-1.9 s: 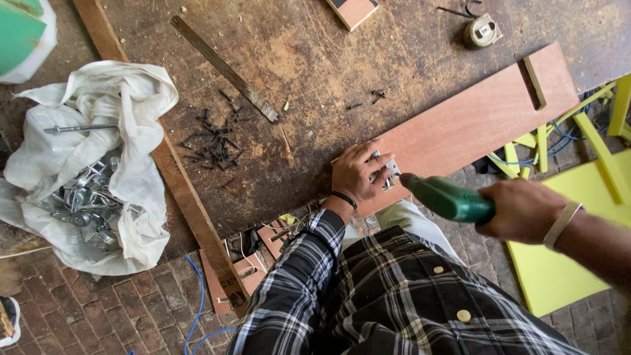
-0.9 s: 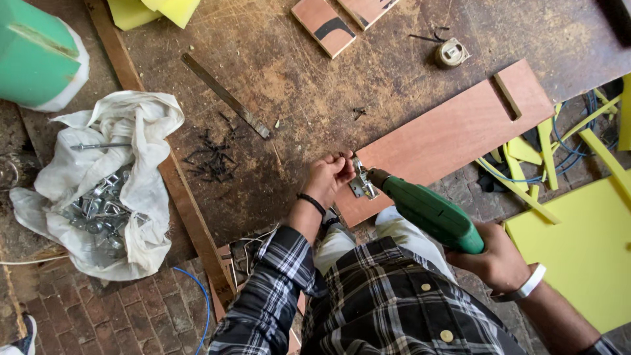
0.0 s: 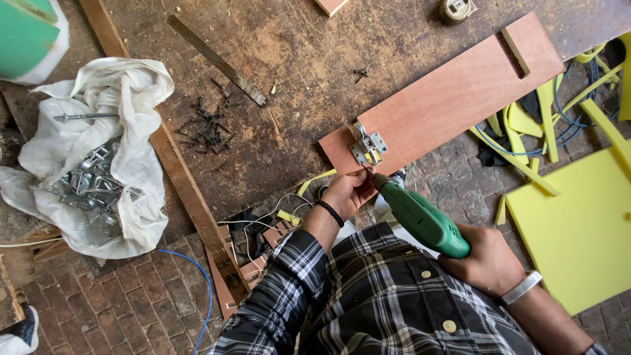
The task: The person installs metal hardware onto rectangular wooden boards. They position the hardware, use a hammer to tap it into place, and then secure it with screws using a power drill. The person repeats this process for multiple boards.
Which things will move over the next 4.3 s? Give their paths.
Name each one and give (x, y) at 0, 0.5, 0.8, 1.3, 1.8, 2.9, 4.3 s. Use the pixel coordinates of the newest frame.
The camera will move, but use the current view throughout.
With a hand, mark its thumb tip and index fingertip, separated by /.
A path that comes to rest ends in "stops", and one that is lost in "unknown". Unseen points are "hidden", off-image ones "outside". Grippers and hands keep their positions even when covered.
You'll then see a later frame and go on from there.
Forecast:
green power drill: (422, 218) (417, 213) (418, 211) (416, 196) (403, 175) (440, 182) (422, 163)
left hand: (362, 172)/(369, 169) (363, 172)/(372, 171) (364, 171)/(373, 170) (343, 173)/(346, 185) (362, 176)/(364, 184) (374, 163)/(376, 161) (365, 132)/(363, 124)
right hand: (439, 261)/(441, 239) (434, 253)/(434, 232) (434, 252)/(436, 231) (439, 229)/(442, 209) (432, 203)/(442, 196) (462, 220)/(480, 217) (462, 186)/(461, 174)

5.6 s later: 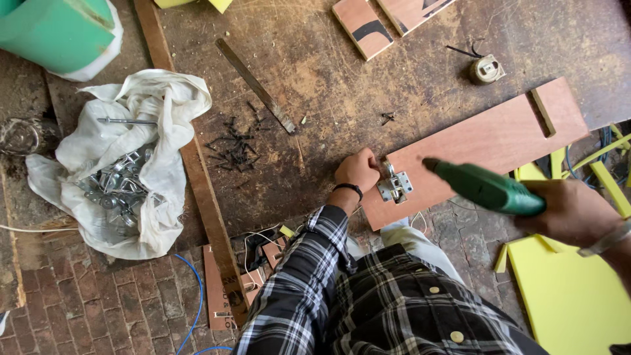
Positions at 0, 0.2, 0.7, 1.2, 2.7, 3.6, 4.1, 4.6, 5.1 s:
green power drill: (487, 188) (497, 122) (512, 106) stops
slotted plywood board: (473, 146) (479, 150) (521, 152) stops
smartphone in red case: hidden hidden hidden hidden (522, 152) (627, 138) hidden hidden hidden
left hand: (372, 171)/(371, 165) (364, 168)/(364, 163) (347, 169)/(349, 164) (362, 147)/(359, 147) (369, 134)/(364, 133) (352, 146)/(348, 140) (356, 147)/(354, 142) (363, 150)/(363, 145) (374, 141)/(369, 135)
right hand: (504, 221)/(502, 196) (483, 161)/(505, 136) (496, 248)/(489, 246) (468, 242)/(461, 235) (516, 193)/(518, 148) outside/(574, 139) outside (422, 260)/(420, 211) (470, 205)/(474, 167)

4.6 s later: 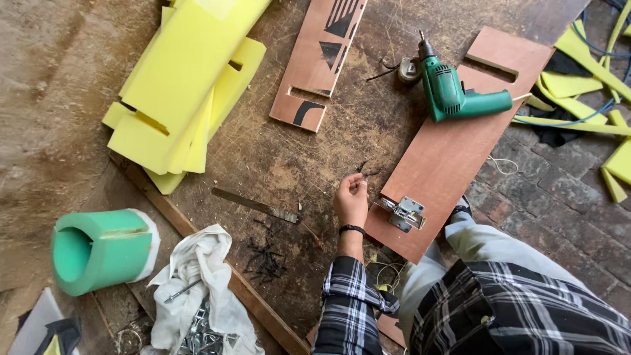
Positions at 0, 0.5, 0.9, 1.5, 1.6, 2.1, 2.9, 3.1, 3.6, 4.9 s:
green power drill: (448, 94) (448, 94) (446, 86) (487, 193) (488, 188) (498, 181) (492, 184) (491, 195) (487, 197) (450, 206)
slotted plywood board: (454, 148) (454, 148) (454, 148) (454, 148) (454, 148) (454, 148) (461, 141) (462, 143) (465, 146) (464, 137)
small black screw: hidden (363, 166) (362, 171) (390, 191) (391, 189) (406, 195) (418, 196) (423, 203) hidden hidden
left hand: (363, 181)/(361, 177) (367, 168)/(360, 166) (359, 170)/(356, 169) (383, 189)/(389, 188) (382, 189)/(388, 188) (397, 192)/(408, 193) (418, 233)/(414, 232) (422, 235)/(419, 235) (433, 235)/(430, 234) (435, 230)/(432, 232)
right hand: (450, 264)/(421, 218) (483, 172)/(461, 135) (465, 125)/(479, 87) (538, 231)/(536, 218) (540, 227)/(537, 216) (561, 204)/(551, 190) (549, 200)/(544, 184) (547, 207)/(543, 193) (544, 209)/(549, 195) (505, 191)/(507, 182)

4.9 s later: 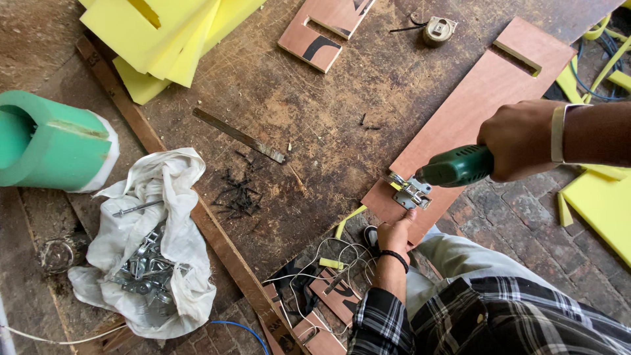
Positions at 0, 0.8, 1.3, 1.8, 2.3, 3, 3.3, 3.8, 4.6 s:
green power drill: (456, 167) (432, 150) (438, 119) (451, 124) (460, 129) (498, 140) (487, 146) stops
slotted plywood board: (468, 120) (458, 117) (458, 128) (484, 110) stops
small black screw: (372, 127) (372, 127) (372, 127) hidden hidden (405, 137) (402, 138) (403, 138) (414, 119)
left hand: (413, 210)/(409, 213) (397, 204)/(394, 207) (397, 203)/(395, 202) (369, 140)/(369, 127) (385, 140)/(387, 134) (392, 137)/(391, 138) (387, 138)/(389, 140) (387, 139)/(387, 139) (379, 143)/(379, 141)
right hand: (504, 168)/(506, 163) (481, 143)/(489, 133) (474, 126)/(491, 119) (486, 138)/(502, 133) (492, 149)/(505, 147) (514, 163)/(491, 169) (503, 170)/(479, 175) (504, 172)/(478, 177) (498, 176)/(478, 174)

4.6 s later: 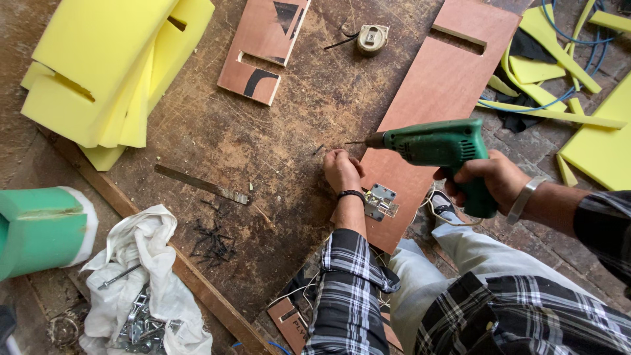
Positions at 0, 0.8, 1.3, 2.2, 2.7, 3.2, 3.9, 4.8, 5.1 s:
green power drill: (444, 146) (477, 173) (424, 211) (414, 215) (401, 216) (408, 219) (444, 218) outside outside
slotted plywood board: (436, 108) (428, 116) (421, 122) (431, 123) (423, 118) (421, 115) (421, 123) (403, 129) (404, 123)
metal toggle latch: (380, 202) (379, 202) (378, 198) (380, 198) (380, 196) (381, 194) (372, 205) (350, 225) (354, 222)
small black screw: (351, 143) (375, 196) hidden hidden hidden hidden hidden hidden hidden
left hand: (345, 153)/(344, 150) (365, 192)/(369, 187) (371, 179)/(375, 179) (377, 176)/(381, 179) (380, 177)/(380, 178) (380, 179)/(380, 178) (364, 184)/(363, 180) (324, 213)/(318, 224) (326, 211)/(322, 220)
right hand: (460, 175)/(442, 173) (527, 206)/(522, 194) (478, 227)/(490, 217) (467, 232)/(482, 222) (463, 221)/(472, 210) (476, 216)/(470, 210) (501, 223)/(476, 201) (493, 5)/outside (464, 55)/(465, 18)

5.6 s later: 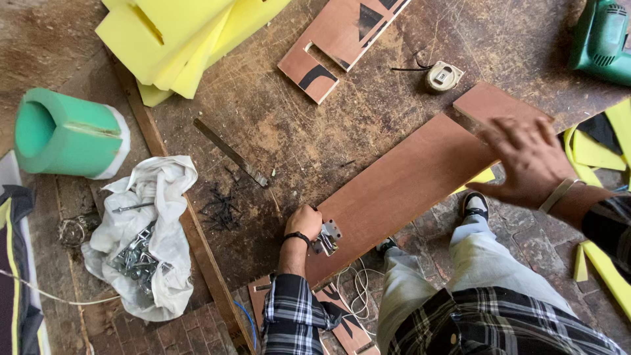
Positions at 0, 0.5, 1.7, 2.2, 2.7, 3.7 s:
slotted plywood board: (414, 177) (394, 132) (410, 87) (431, 84) (438, 96) (430, 98)
metal toggle latch: (326, 237) (320, 227) (350, 194) (367, 175) (365, 167) (359, 168)
wooden-handled hammer: hidden hidden outside (442, 182) (431, 174) (430, 178)
left hand: (315, 211)/(311, 219) (316, 230)/(288, 193) (328, 191)/(312, 175) (339, 174)/(326, 157) (339, 162)/(329, 146) (349, 158)/(329, 147)
right hand: (469, 190)/(475, 135) (380, 143)/(375, 123) (630, 0)/outside (458, 216)/(465, 207) (449, 208)/(452, 217) (460, 215)/(461, 221)

